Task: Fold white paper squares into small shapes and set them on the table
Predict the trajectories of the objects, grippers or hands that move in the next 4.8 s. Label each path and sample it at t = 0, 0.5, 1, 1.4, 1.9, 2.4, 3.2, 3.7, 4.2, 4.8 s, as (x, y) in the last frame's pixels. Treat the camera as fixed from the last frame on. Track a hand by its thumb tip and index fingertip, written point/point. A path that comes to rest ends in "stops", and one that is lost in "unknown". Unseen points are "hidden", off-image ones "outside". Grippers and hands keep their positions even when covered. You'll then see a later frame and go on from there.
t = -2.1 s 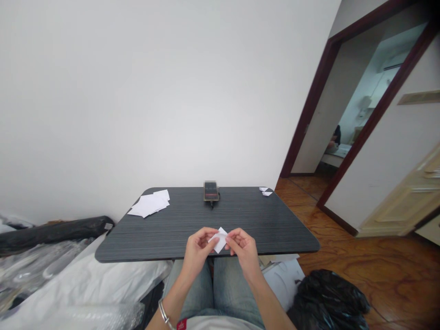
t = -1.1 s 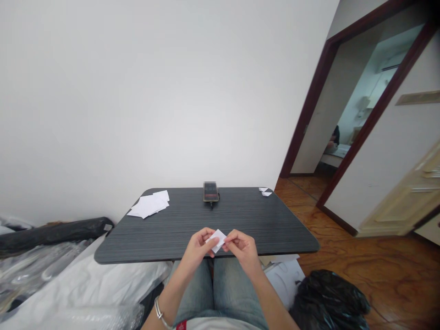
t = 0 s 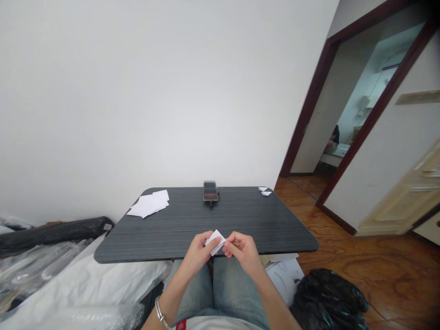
left hand: (223, 237)/(221, 247) (222, 240)/(218, 249) (223, 241)/(217, 249) (223, 240)/(217, 249) (216, 232)/(216, 240) (217, 234)/(215, 243) (218, 235)/(213, 242) (220, 237)/(213, 244) (216, 233)/(212, 243) (220, 239)/(216, 245)

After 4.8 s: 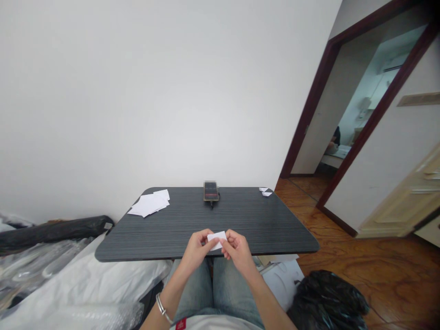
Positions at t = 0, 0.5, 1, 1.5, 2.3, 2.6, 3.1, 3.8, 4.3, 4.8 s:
left hand: (221, 239)/(216, 245) (216, 234)/(215, 244) (211, 230)/(209, 244) (217, 240)/(214, 247) (216, 238)/(214, 243) (215, 238)/(214, 245) (211, 233)/(213, 232) (212, 235)/(216, 235) (216, 241)/(216, 244) (217, 237)/(214, 243)

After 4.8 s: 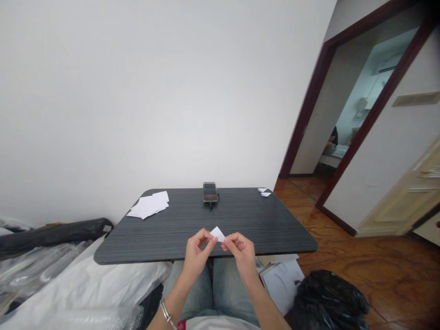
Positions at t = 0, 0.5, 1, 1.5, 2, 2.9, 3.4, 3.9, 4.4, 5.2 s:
left hand: (216, 238)/(214, 244) (219, 238)/(213, 244) (215, 236)/(210, 244) (216, 236)/(210, 244) (217, 236)/(211, 244) (219, 240)/(212, 229) (218, 241)/(214, 228) (220, 243)/(214, 230) (215, 245)/(210, 226) (216, 241)/(209, 222)

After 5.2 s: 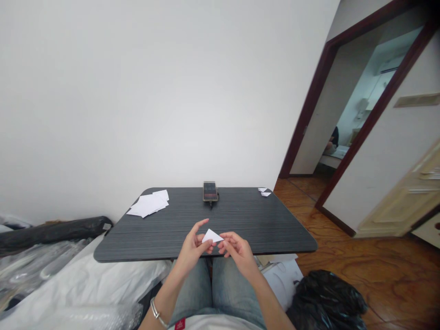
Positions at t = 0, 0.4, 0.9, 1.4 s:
folded white paper: (211, 237) (215, 239) (215, 239) (220, 245)
left hand: (215, 240)/(209, 221) (219, 242)/(219, 233) (220, 244)/(221, 233) (219, 242)/(221, 246)

